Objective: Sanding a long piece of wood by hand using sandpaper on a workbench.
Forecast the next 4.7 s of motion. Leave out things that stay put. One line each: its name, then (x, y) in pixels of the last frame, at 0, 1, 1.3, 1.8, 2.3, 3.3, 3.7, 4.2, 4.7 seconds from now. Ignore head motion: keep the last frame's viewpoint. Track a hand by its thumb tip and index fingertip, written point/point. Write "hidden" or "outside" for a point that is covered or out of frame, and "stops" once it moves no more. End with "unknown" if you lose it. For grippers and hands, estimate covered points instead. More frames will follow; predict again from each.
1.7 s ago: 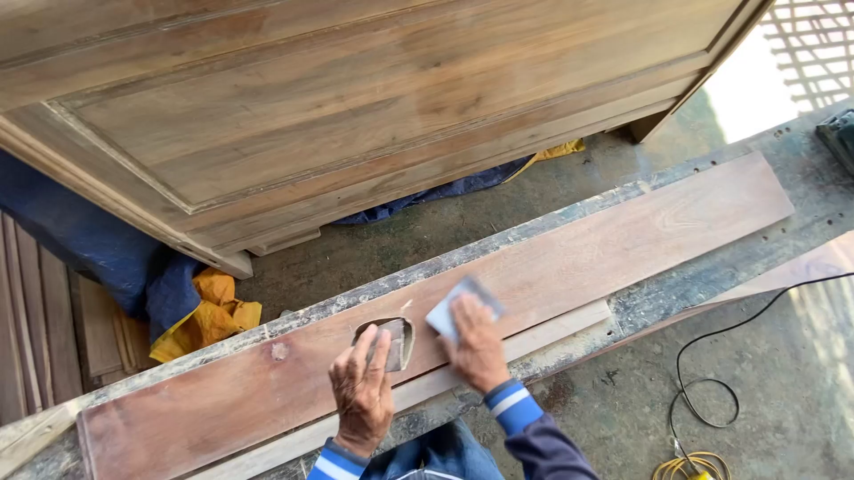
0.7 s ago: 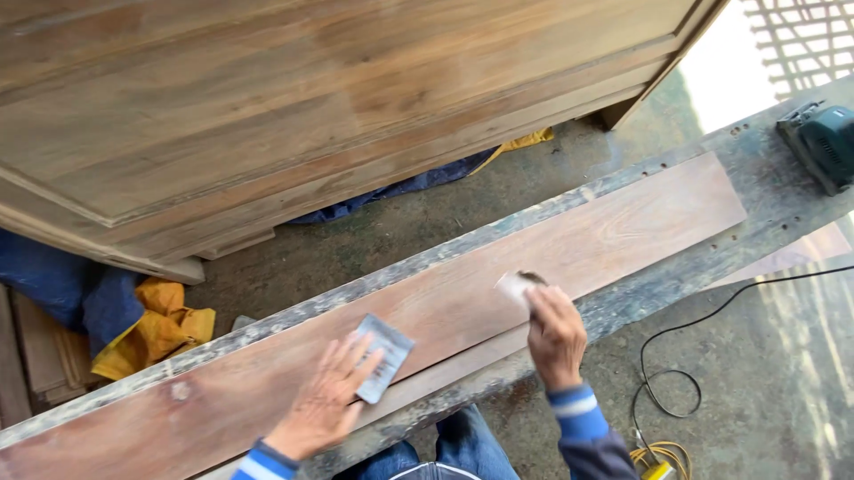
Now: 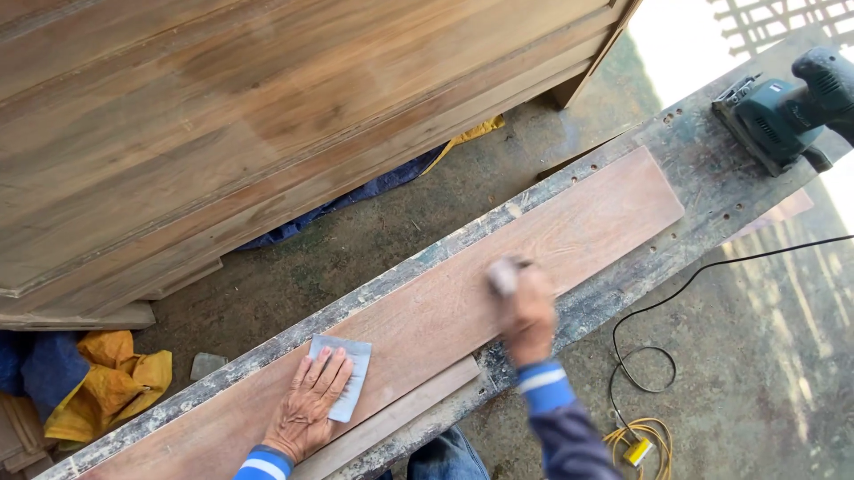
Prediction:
folded purple-brown sandpaper: (508, 279) (455, 266) (500, 240) (548, 263) (558, 280) (483, 275) (566, 247) (540, 239) (596, 241)
left hand: (342, 402)/(350, 361) (336, 400)/(348, 365) (337, 403)/(348, 364) (342, 403)/(348, 364) (343, 401)/(349, 361) (336, 397)/(345, 365) (334, 401)/(343, 364) (336, 402)/(341, 364) (360, 384)/(367, 346)
right hand: (502, 282)/(515, 270) (457, 279)/(458, 260) (491, 251)/(491, 239) (516, 280)/(523, 275) (542, 295)/(549, 290) (471, 284)/(477, 276) (542, 254)/(547, 264) (527, 238)/(535, 243) (582, 250)/(599, 233)

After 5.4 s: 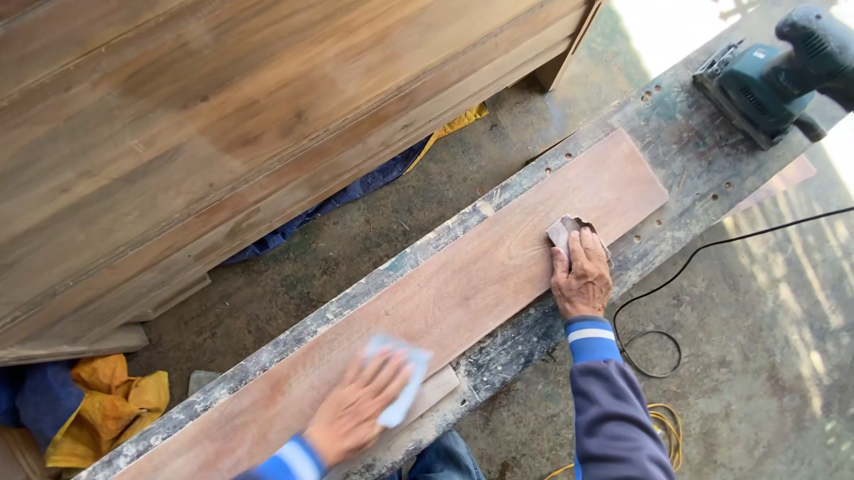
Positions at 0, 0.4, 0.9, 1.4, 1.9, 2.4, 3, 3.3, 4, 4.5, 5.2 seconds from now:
light blue sandpaper sheet: (394, 379) (436, 326) (387, 344) (406, 335) (401, 345) (599, 210) (642, 208) (468, 309) (427, 339) (424, 338) (440, 316)
folded purple-brown sandpaper: (572, 237) (522, 274) (558, 245) (528, 236) (545, 241) (652, 203) (749, 247) (731, 204) (614, 163) (575, 171) (535, 253)
left hand: (393, 405)/(408, 363) (422, 352)/(450, 313) (396, 364)/(404, 343) (406, 362)/(423, 329) (400, 369)/(416, 334) (595, 244)/(619, 202) (626, 243)/(654, 205) (470, 336)/(489, 297) (433, 365)/(442, 326) (433, 364)/(441, 324) (452, 345)/(457, 303)
right hand: (556, 249)/(575, 233) (519, 286)/(528, 269) (551, 252)/(559, 243) (522, 242)/(517, 244) (535, 254)/(537, 247) (656, 203)/(651, 202) (778, 249)/(751, 271) (739, 217)/(732, 202) (594, 180)/(598, 167) (551, 187)/(553, 187) (526, 275)/(533, 246)

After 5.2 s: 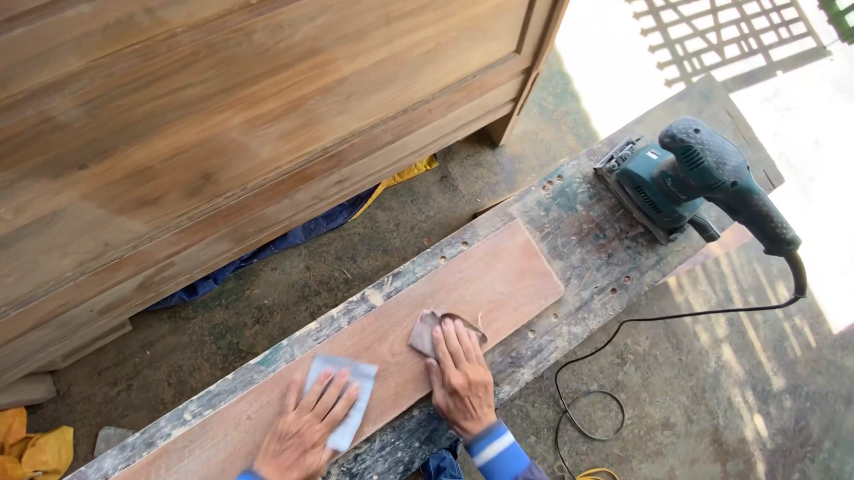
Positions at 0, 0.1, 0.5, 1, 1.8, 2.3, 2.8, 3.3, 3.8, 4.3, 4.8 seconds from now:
light blue sandpaper sheet: (338, 400) (391, 350) (462, 316) (508, 312) (242, 420) (220, 445) (217, 448) (485, 254) (525, 292) (507, 277) (337, 411)
folded purple-brown sandpaper: (440, 335) (468, 324) (562, 309) (620, 369) (446, 311) (481, 249) (518, 246) (537, 320) (568, 403) (582, 419) (555, 295)
left hand: (350, 431)/(356, 387) (391, 376)/(407, 334) (465, 350)/(477, 307) (495, 344)/(522, 306) (253, 448)/(268, 412) (243, 469)/(235, 428) (241, 473)/(235, 432) (479, 287)/(496, 255) (514, 327)/(541, 286) (503, 308)/(523, 268) (342, 437)/(355, 397)
right hand: (430, 358)/(438, 328) (466, 340)/(476, 315) (572, 318)/(567, 309) (650, 374)/(630, 352) (445, 328)/(446, 304) (479, 267)/(473, 245) (497, 264)/(495, 246) (542, 341)/(544, 319) (574, 422)/(575, 398) (589, 433)/(588, 411) (562, 315)/(565, 289)

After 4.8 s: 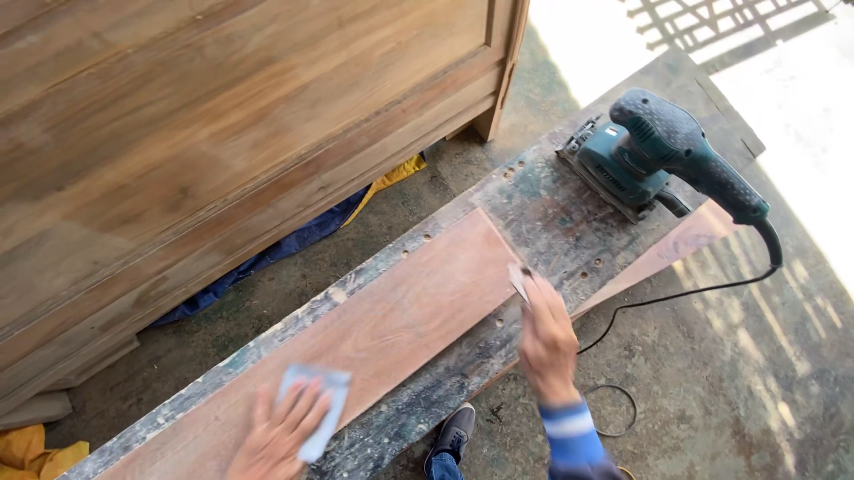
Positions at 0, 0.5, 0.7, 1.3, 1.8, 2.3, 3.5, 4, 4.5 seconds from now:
light blue sandpaper sheet: (310, 411) (275, 436) (277, 434) (278, 433) (338, 386) (464, 295) (470, 250) (468, 272) outside
folded purple-brown sandpaper: (520, 283) (508, 230) (483, 267) (469, 269) (459, 282) (584, 328) (570, 369) (575, 358) (260, 425)
left hand: (317, 437)/(326, 396) (288, 458)/(291, 429) (289, 458)/(291, 430) (291, 450)/(293, 425) (348, 415)/(353, 368) (456, 328)/(478, 286) (459, 285)/(479, 246) (480, 305)/(475, 267) outside
right hand: (528, 303)/(530, 276) (498, 245)/(503, 224) (482, 274)/(491, 252) (464, 269)/(478, 251) (457, 296)/(461, 274) (592, 336)/(590, 324) (585, 381)/(582, 365) (584, 362)/(579, 350) (287, 435)/(259, 417)

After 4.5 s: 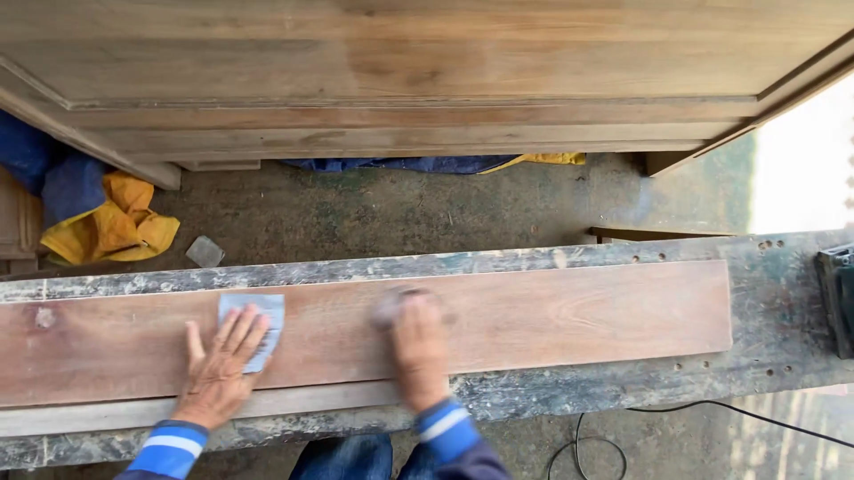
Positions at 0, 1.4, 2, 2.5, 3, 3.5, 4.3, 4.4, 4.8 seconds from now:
light blue sandpaper sheet: (250, 331) (245, 318) (239, 319) (349, 324) (378, 326) (511, 313) (328, 319) (330, 318) (334, 313)
folded purple-brown sandpaper: (404, 309) (474, 331) (531, 311) (507, 316) (668, 311) (670, 312) (602, 295) (472, 297) (688, 304)
left hand: (278, 362)/(279, 320) (271, 351)/(271, 306) (263, 354)/(263, 310) (380, 364)/(378, 317) (428, 355)/(425, 314) (520, 349)/(526, 300) (363, 345)/(348, 301) (363, 344)/(349, 301) (370, 341)/(356, 299)
right hand: (416, 330)/(412, 304) (465, 344)/(470, 325) (511, 316)/(515, 313) (497, 333)/(509, 311) (653, 321)/(667, 304) (654, 323)/(668, 305) (565, 302)/(580, 283) (473, 320)/(467, 292) (659, 310)/(672, 295)

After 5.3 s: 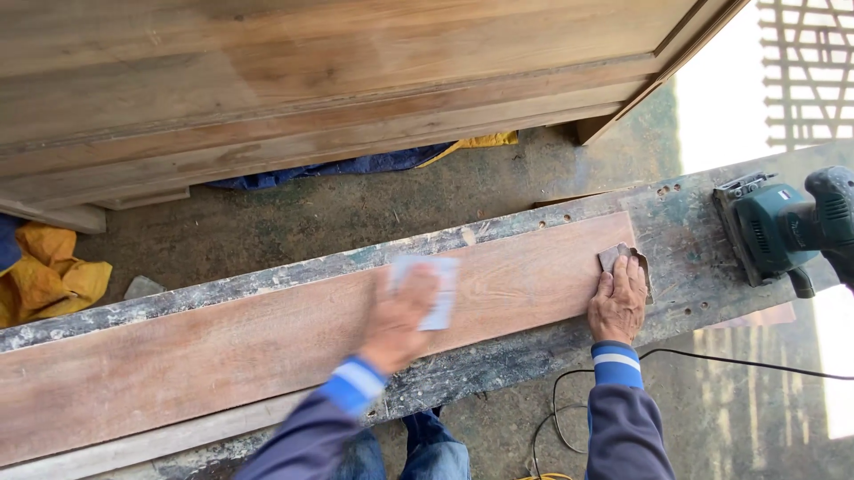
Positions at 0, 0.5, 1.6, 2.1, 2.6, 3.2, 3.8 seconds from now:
light blue sandpaper sheet: (422, 292) (488, 325) (414, 291) (410, 291) (412, 289) (550, 262) (625, 284)
folded purple-brown sandpaper: (622, 265) (622, 266) (508, 308) (502, 243) (494, 295) (593, 296) (576, 416)
left hand: (434, 324)/(435, 279) (492, 359)/(501, 318) (420, 320)/(437, 282) (421, 323)/(436, 282) (423, 320)/(438, 280) (533, 289)/(572, 259) (606, 312)/(643, 285)
right hand: (606, 274)/(622, 257) (607, 274)/(624, 256) (515, 310)/(513, 301) (503, 253)/(508, 233) (498, 295)/(498, 279) (597, 318)/(603, 302) (601, 424)/(592, 404)

